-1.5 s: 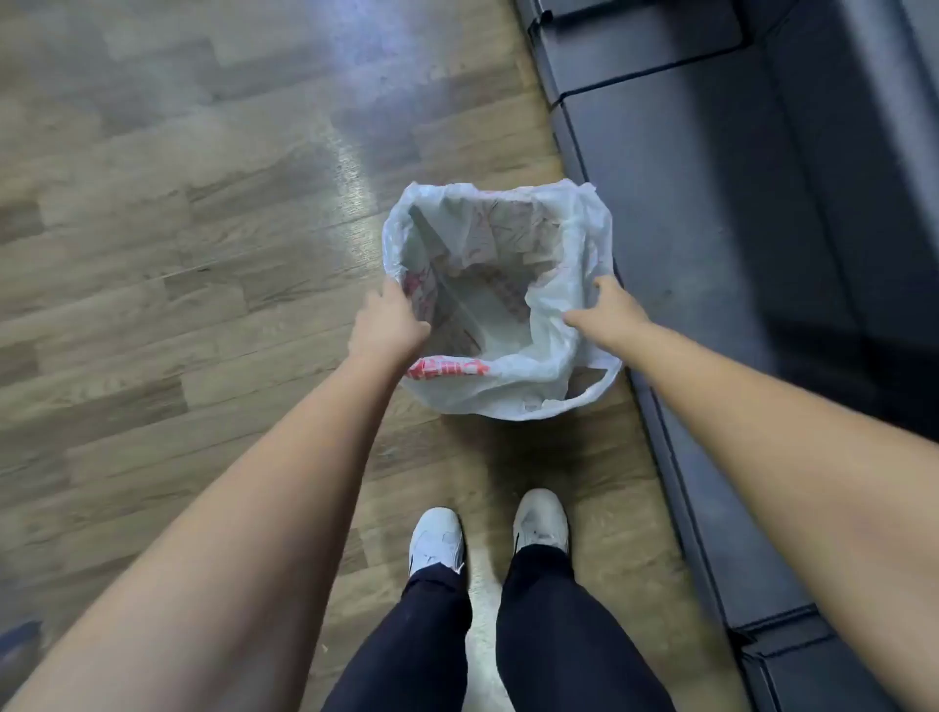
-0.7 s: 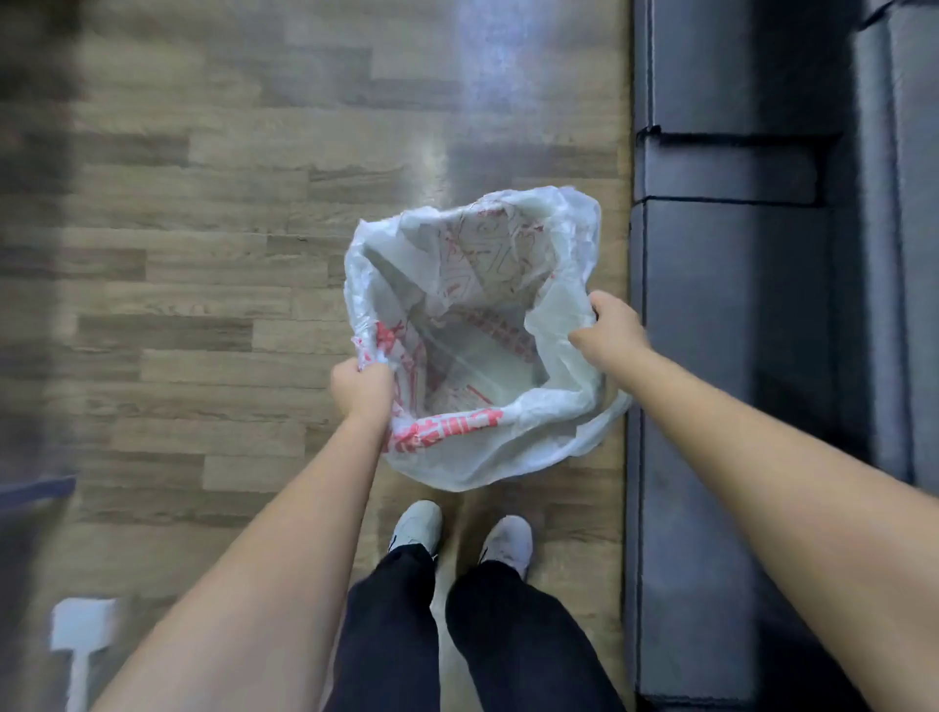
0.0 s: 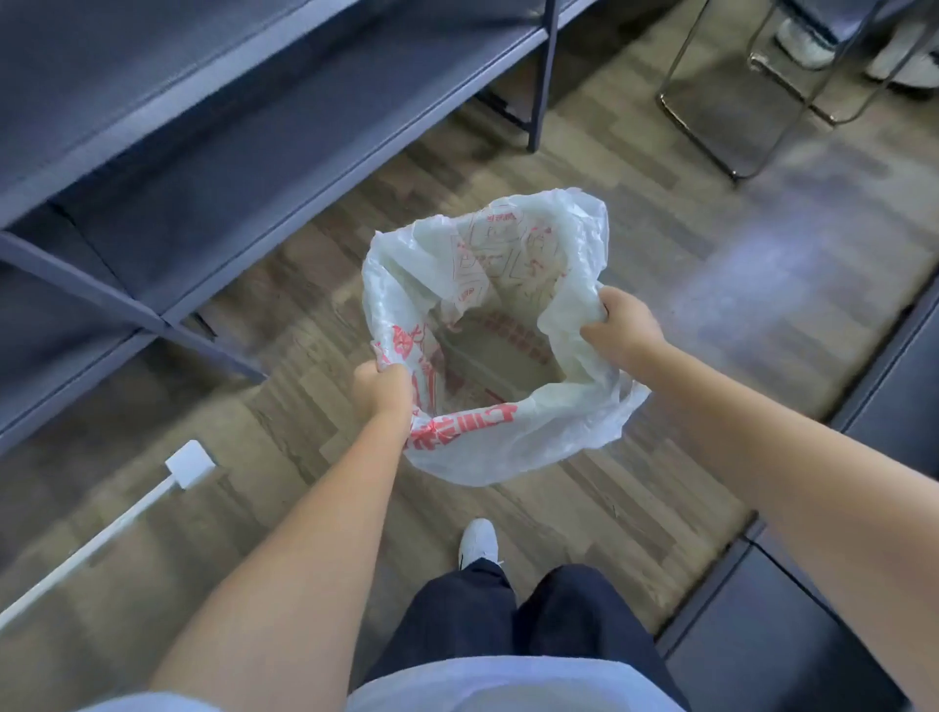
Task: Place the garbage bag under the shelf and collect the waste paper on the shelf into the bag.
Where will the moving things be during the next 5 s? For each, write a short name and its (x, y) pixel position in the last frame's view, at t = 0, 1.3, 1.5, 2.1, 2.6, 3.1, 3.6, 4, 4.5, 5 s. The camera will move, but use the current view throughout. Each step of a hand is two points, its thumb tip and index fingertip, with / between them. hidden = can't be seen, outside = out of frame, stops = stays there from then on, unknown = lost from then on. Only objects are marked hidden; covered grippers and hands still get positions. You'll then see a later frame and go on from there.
white plastic garbage bag with red print: (499, 335) outside outside outside outside outside outside outside outside outside
left hand: (391, 382)/(405, 378) outside outside outside outside outside outside outside outside outside
right hand: (595, 327)/(590, 322) outside outside outside outside outside outside outside outside outside

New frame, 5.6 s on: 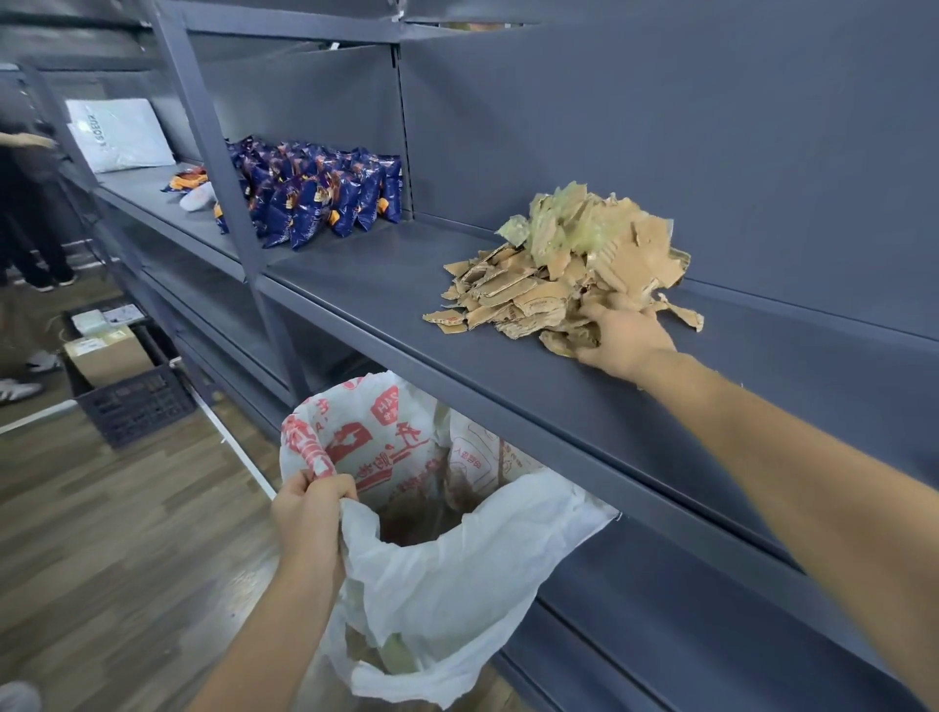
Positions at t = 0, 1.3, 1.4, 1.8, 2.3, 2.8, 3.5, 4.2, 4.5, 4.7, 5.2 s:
white plastic garbage bag with red print: (433, 536) (431, 519) (429, 516) (423, 512) (412, 517) (413, 520) (416, 527) (416, 534) (422, 537) stops
bunch of torn cardboard strips: (506, 294) (506, 294) (488, 294) (498, 315) (522, 322) (529, 301) (389, 393) hidden hidden hidden hidden
left hand: (351, 492)/(348, 472) (340, 487)/(340, 467) (337, 483)/(338, 465) (332, 475)/(333, 454) (328, 476)/(327, 460) (331, 475)/(319, 470) (327, 466)/(317, 467) (334, 483)/(327, 468) (335, 484)/(332, 469) (340, 483)/(334, 466) (343, 487)/(340, 470)
right hand: (572, 350)/(575, 313) (499, 323)/(487, 266) (496, 331)/(490, 275) (494, 327)/(493, 305) (505, 333)/(503, 319) (534, 293)/(540, 302) (393, 397)/(402, 397) (378, 403)/(388, 402) (459, 379)/(464, 345) (527, 370)/(534, 326) (533, 349)/(545, 347)

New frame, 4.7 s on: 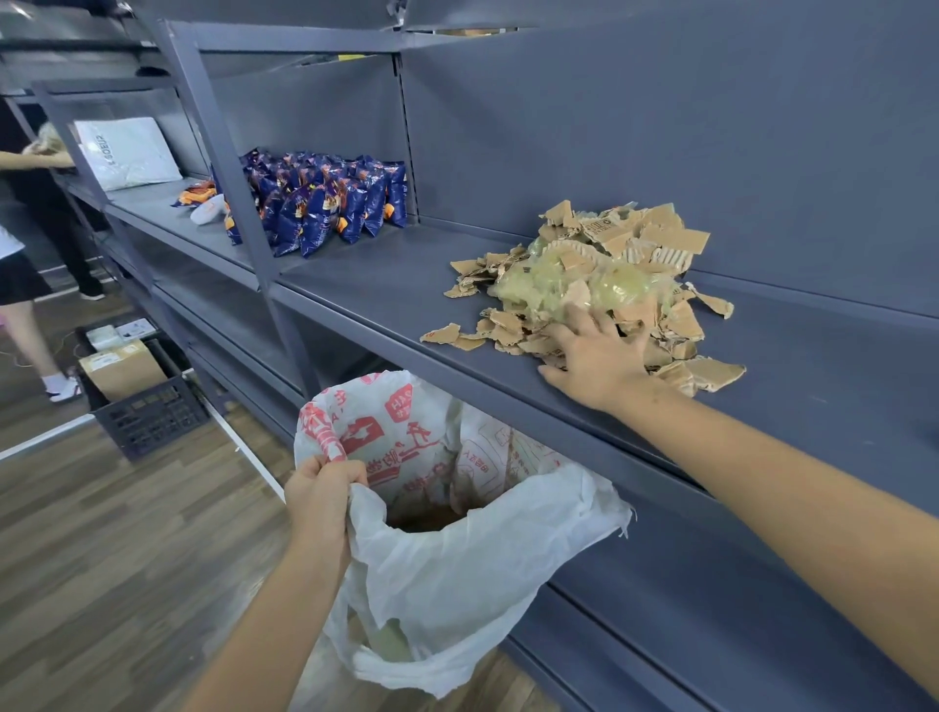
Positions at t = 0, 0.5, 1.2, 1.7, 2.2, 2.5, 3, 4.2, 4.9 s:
white plastic garbage bag with red print: (448, 529) (450, 528) (452, 537) (456, 533) (455, 530) (452, 533) (452, 533) (445, 549) (442, 533)
handful of brown cardboard scraps: (590, 349) (586, 346) (453, 447) hidden hidden hidden hidden hidden hidden
crumpled yellowish tape wad: (565, 286) (565, 286) (565, 286) (564, 308) (552, 317) (551, 295) (461, 332) (448, 495) hidden
right hand: (540, 364)/(545, 321) (546, 342)/(557, 341) (421, 458)/(418, 413) (517, 351)/(529, 282) (544, 349)/(539, 327) (556, 320)/(540, 297) (470, 351)/(444, 320) (430, 458)/(417, 467) (464, 348)/(488, 295)

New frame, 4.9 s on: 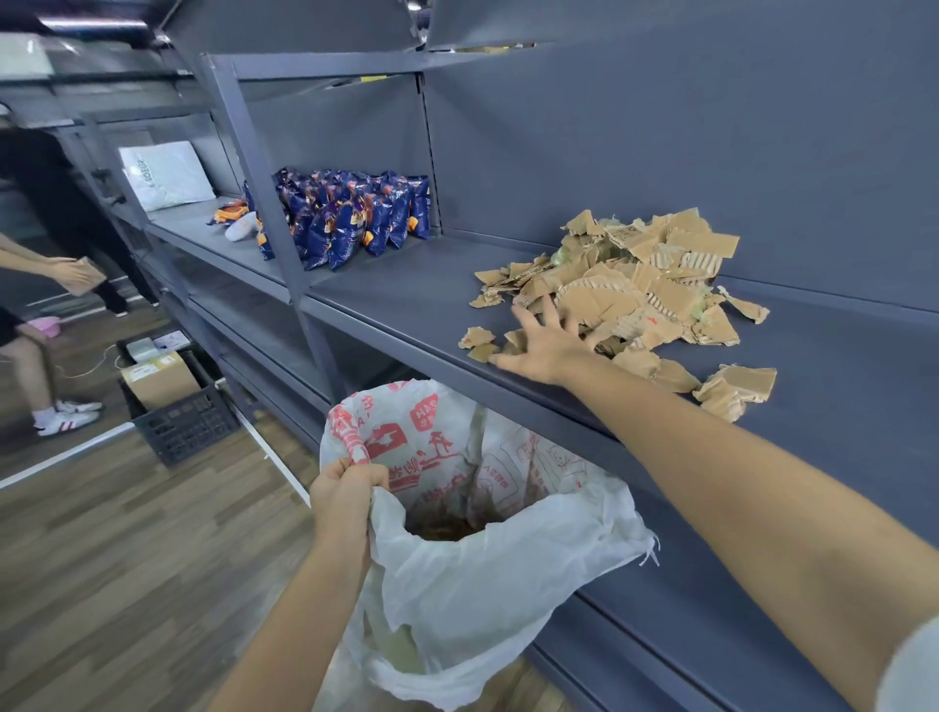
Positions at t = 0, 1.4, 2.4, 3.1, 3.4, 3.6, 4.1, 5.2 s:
white plastic garbage bag with red print: (472, 540) (464, 547) (495, 553) (486, 560) (484, 561) (483, 561) (495, 552) (482, 554)
handful of small cardboard bits: (525, 344) (436, 446) hidden hidden hidden hidden hidden hidden
handful of flat cardboard pieces: (653, 370) (653, 370) (592, 391) (526, 418) hidden hidden hidden hidden
cluster of torn cardboard pieces: hidden (556, 356) (556, 356) (556, 356) (556, 356) (556, 356) (541, 361) (507, 396)
left hand: (387, 484)/(384, 467) (392, 478)/(386, 466) (411, 492)/(404, 477) (412, 489)/(407, 478) (413, 490)/(406, 479) (412, 492)/(406, 479) (413, 488)/(408, 472) (413, 483)/(408, 468)
right hand: (490, 357)/(513, 305) (424, 443)/(421, 440) (526, 399)/(539, 372) (466, 450)/(466, 435) (459, 475)/(439, 443) (450, 461)/(433, 422) (482, 377)/(496, 324) (465, 440)/(450, 426)

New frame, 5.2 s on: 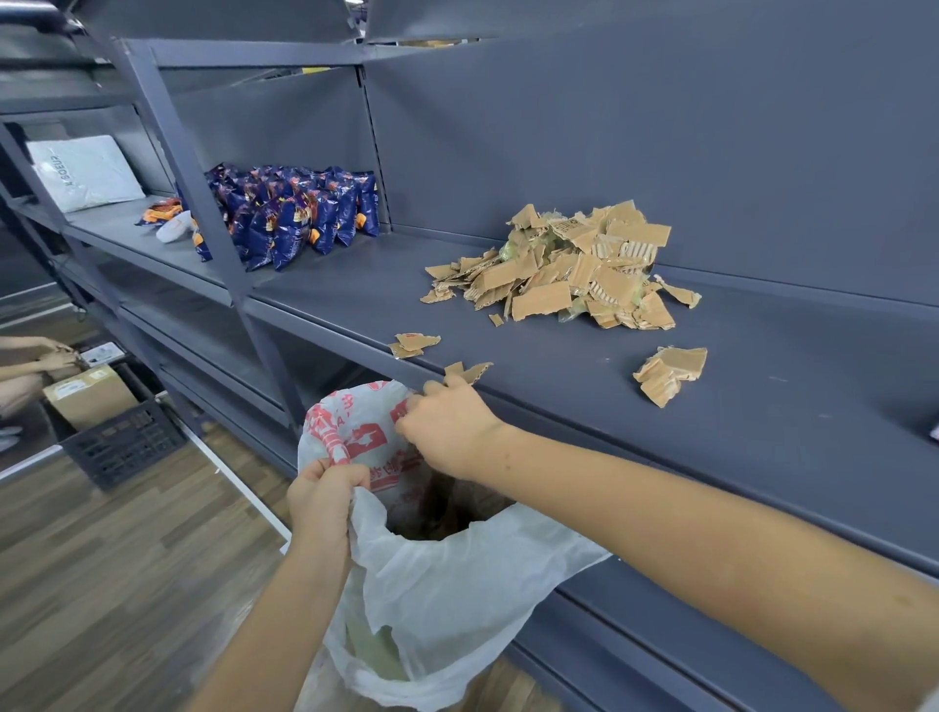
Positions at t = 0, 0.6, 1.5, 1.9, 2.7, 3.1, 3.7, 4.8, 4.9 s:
white plastic garbage bag with red print: (440, 546) (434, 543) (420, 518) (422, 527) (468, 550) (501, 560) (517, 558) (527, 532) (523, 534)
small cardboard scrap: (415, 345) (415, 345) (398, 351) (390, 387) hidden hidden hidden hidden hidden
corrugated cardboard piece: (669, 373) (669, 373) (669, 373) (669, 373) (669, 373) (675, 363) (549, 390) hidden hidden
left hand: (367, 482)/(361, 467) (357, 487)/(351, 473) (345, 460)/(335, 443) (349, 469)/(341, 454) (386, 476)/(380, 459) (416, 482)/(408, 464) (429, 494)/(426, 480) stops
right hand: (420, 434)/(404, 421) (386, 422)/(382, 394) (410, 355)/(401, 344) (398, 380)/(381, 381) (517, 371)/(523, 336) (607, 372)/(620, 342) (497, 448)/(477, 404) (555, 321)/(558, 268) (557, 322)/(556, 278)

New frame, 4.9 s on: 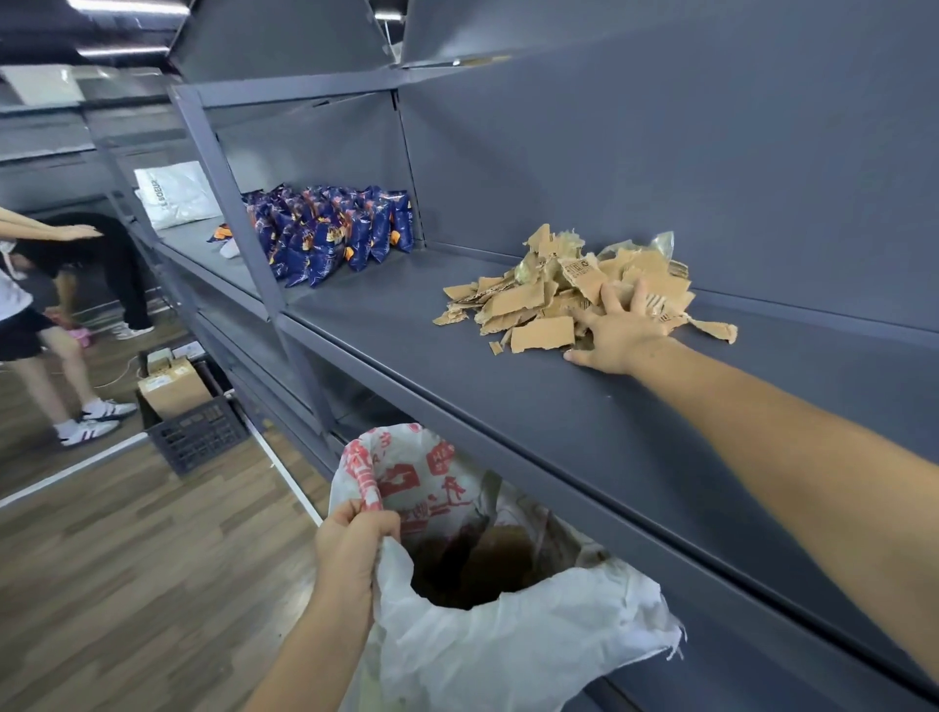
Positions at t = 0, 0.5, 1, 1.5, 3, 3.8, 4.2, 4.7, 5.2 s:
white plastic garbage bag with red print: (493, 584) (483, 595) (478, 607) (475, 612) (446, 628) (466, 613) (464, 616) (461, 614) (454, 622)
large bunch of cardboard scraps: (616, 301) (608, 320) (616, 338) (549, 371) hidden hidden hidden hidden hidden
handful of corrugated cardboard scraps: hidden hidden hidden (663, 417) (663, 417) (665, 404) (625, 411) (468, 485) (404, 554)
left hand: (398, 533)/(397, 518) (397, 523)/(394, 508) (400, 524)/(394, 513) (399, 522)/(387, 514) (371, 531)/(357, 515) (389, 519)/(375, 504) (389, 518)/(373, 504) (386, 525)/(376, 511) (387, 527)/(374, 514)
right hand: (563, 352)/(569, 304) (595, 351)/(584, 340) (610, 333)/(596, 321) (532, 418)/(523, 403) (425, 549)/(402, 478) (609, 392)/(638, 361) (593, 396)/(601, 396) (460, 463)/(469, 441) (400, 524)/(405, 500)

